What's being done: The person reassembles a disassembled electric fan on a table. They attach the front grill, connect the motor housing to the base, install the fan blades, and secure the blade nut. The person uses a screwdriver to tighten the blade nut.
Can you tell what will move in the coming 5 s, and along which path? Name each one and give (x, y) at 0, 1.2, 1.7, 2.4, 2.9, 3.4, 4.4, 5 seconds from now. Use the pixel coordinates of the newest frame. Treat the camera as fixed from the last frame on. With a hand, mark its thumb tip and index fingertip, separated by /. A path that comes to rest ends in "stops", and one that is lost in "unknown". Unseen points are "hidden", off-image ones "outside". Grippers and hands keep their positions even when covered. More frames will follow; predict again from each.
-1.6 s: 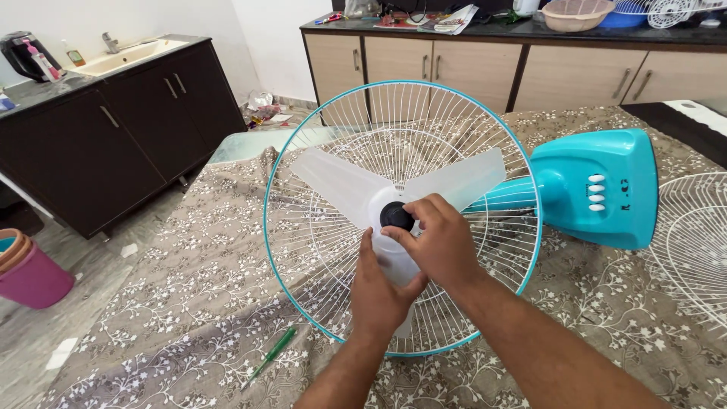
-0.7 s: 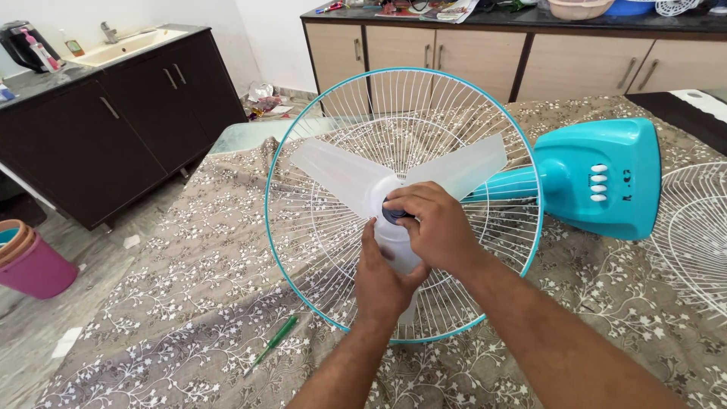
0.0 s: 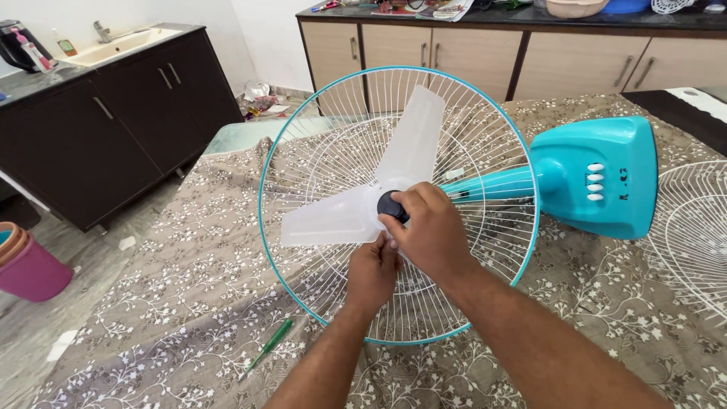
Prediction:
left hand: (396, 238)/(401, 250) (392, 238)/(393, 245) (397, 248)/(378, 241) (410, 226)/(386, 203) (411, 226)/(393, 198) (406, 228)/(396, 193) (426, 206)/(381, 226) (423, 247)/(406, 265)
right hand: (384, 221)/(396, 198) (400, 222)/(383, 205) (420, 224)/(421, 193) (420, 238)/(421, 202) (419, 239)/(421, 202) (419, 239)/(422, 202) stops

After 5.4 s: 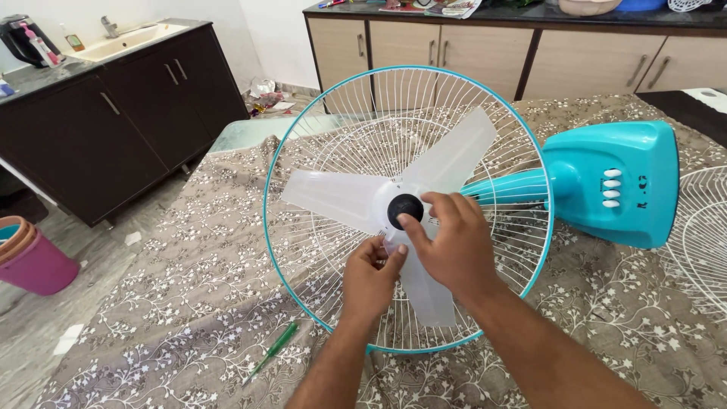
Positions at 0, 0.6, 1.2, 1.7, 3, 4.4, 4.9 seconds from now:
black round blade nut: (406, 211) (399, 212) (399, 211) (402, 212) (403, 211) (470, 232) (417, 208)
left hand: (400, 246)/(393, 241) (399, 251)/(401, 240) (400, 253)/(401, 250) (402, 251)/(404, 249) (403, 253)/(404, 249) (403, 288)/(390, 274) (403, 269)/(384, 226)
right hand: (402, 218)/(424, 196) (396, 228)/(396, 206) (377, 232)/(410, 222) (398, 237)/(428, 232) (384, 227)/(424, 222) (488, 233)/(467, 227) (422, 224)/(422, 197)

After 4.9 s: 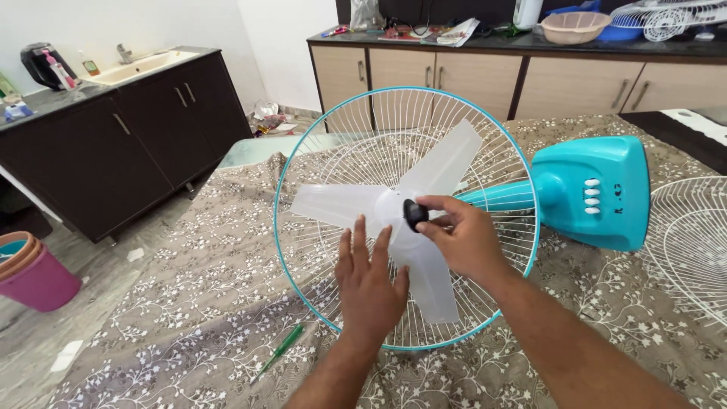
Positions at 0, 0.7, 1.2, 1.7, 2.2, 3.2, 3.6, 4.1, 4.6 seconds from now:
black round blade nut: (416, 215) (402, 214) (401, 215) (401, 213) (402, 213) (400, 210) (398, 211) (411, 195) (401, 212)
left hand: (403, 270)/(386, 229) (406, 289)/(390, 232) (408, 290)/(390, 234) (405, 281)/(387, 231) (391, 275)/(379, 217) (394, 278)/(379, 220) stops
right hand: (421, 229)/(420, 204) (405, 228)/(398, 208) (407, 227)/(394, 210) (397, 223)/(396, 204) (395, 223)/(409, 191) (392, 208)/(420, 216) (392, 225)/(390, 203) (419, 196)/(416, 182) (405, 225)/(398, 200)

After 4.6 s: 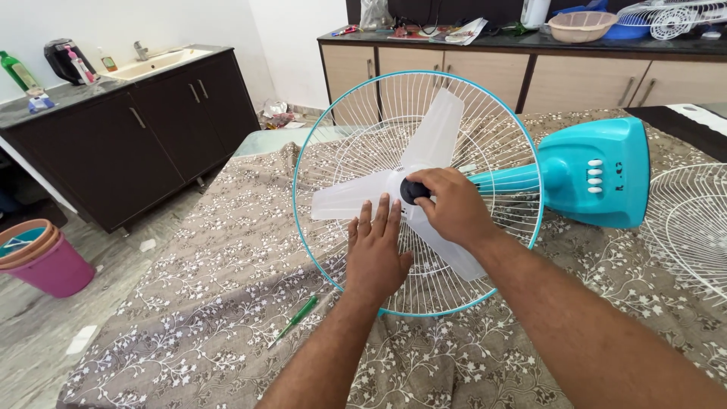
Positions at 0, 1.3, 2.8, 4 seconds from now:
left hand: (409, 256)/(394, 201) (408, 258)/(393, 203) (408, 256)/(393, 203) (363, 268)/(339, 226)

